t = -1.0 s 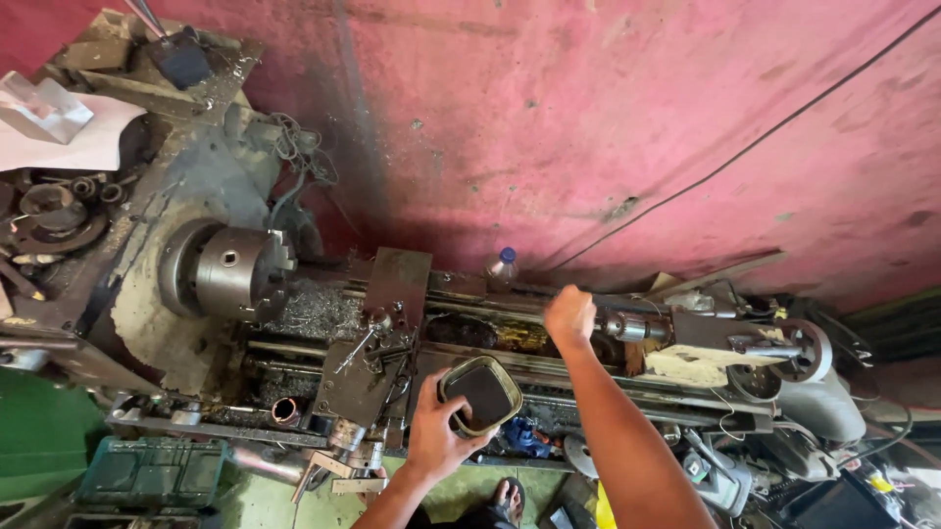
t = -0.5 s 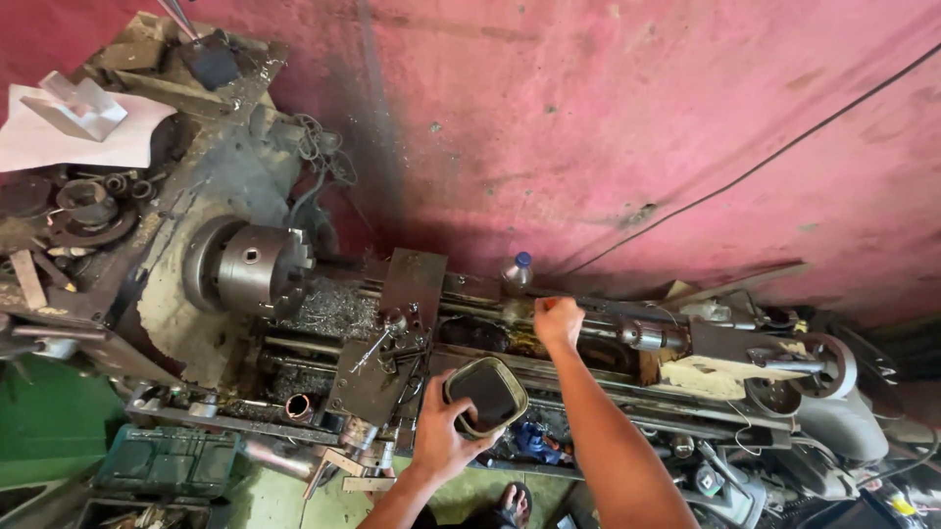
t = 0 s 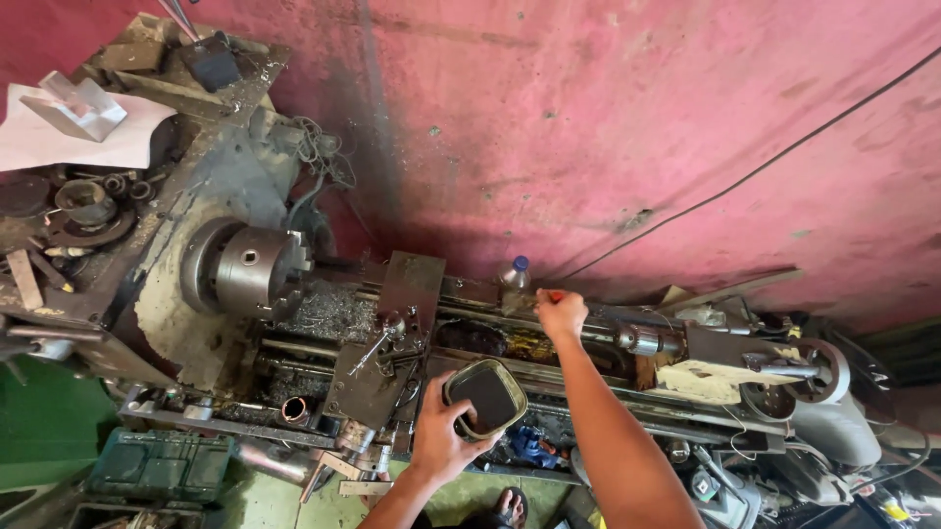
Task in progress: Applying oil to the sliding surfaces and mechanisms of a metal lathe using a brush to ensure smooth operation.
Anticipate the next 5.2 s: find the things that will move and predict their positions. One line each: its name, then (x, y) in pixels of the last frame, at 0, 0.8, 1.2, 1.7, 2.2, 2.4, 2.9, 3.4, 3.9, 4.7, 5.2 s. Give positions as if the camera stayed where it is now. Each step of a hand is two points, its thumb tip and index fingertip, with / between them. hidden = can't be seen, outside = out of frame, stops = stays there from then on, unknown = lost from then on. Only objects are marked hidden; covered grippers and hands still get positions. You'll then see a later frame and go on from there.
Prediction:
square open oil container: (485, 398) (483, 399) (478, 374) (476, 359) (474, 359) (476, 354) (477, 357) (479, 378) stops
small red-handled brush: (531, 300) (528, 305) (563, 317) (544, 310) (544, 301) (557, 314) (539, 313) (545, 309) (548, 298) (526, 313) (541, 311)
left hand: (498, 442)/(475, 419) (497, 444)/(475, 422) (494, 408)/(470, 386) (487, 391)/(466, 373) (488, 389)/(465, 372) (493, 383)/(470, 368) (494, 386)/(469, 373) (495, 412)/(464, 387) (491, 410)/(459, 387) (492, 417)/(458, 367) (496, 414)/(457, 368)
right hand: (540, 291)/(540, 299) (533, 297)/(534, 304) (579, 304)/(571, 316) (554, 303)/(556, 310) (551, 295)/(549, 299) (569, 309)/(564, 315) (550, 307)/(550, 315) (554, 299)/(553, 306) (561, 291)/(560, 298) (536, 307)/(533, 309) (553, 324)/(543, 324)

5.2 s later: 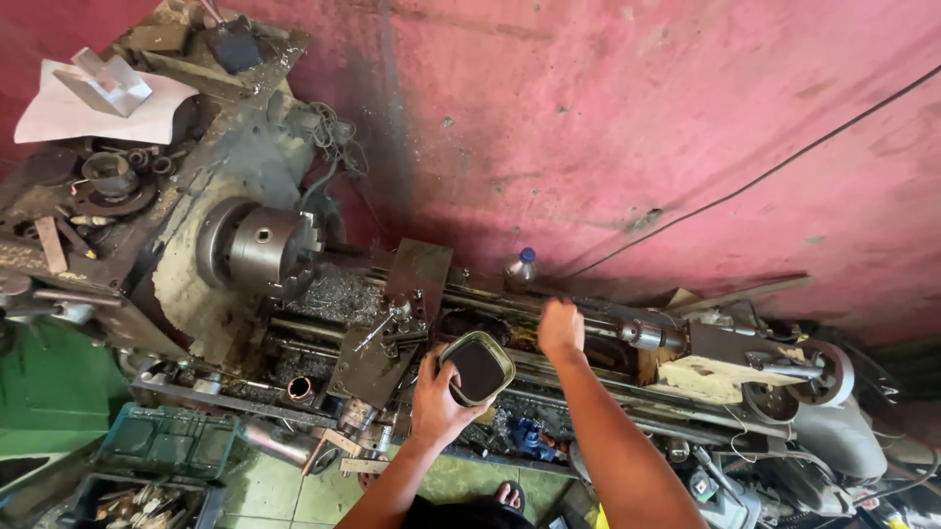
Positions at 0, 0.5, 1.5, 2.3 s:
small red-handled brush: (544, 304) (565, 307) (534, 304) (537, 316)
right hand: (555, 317)/(546, 317) (573, 301)/(570, 301) (543, 295)/(541, 306) (550, 313)/(543, 314)

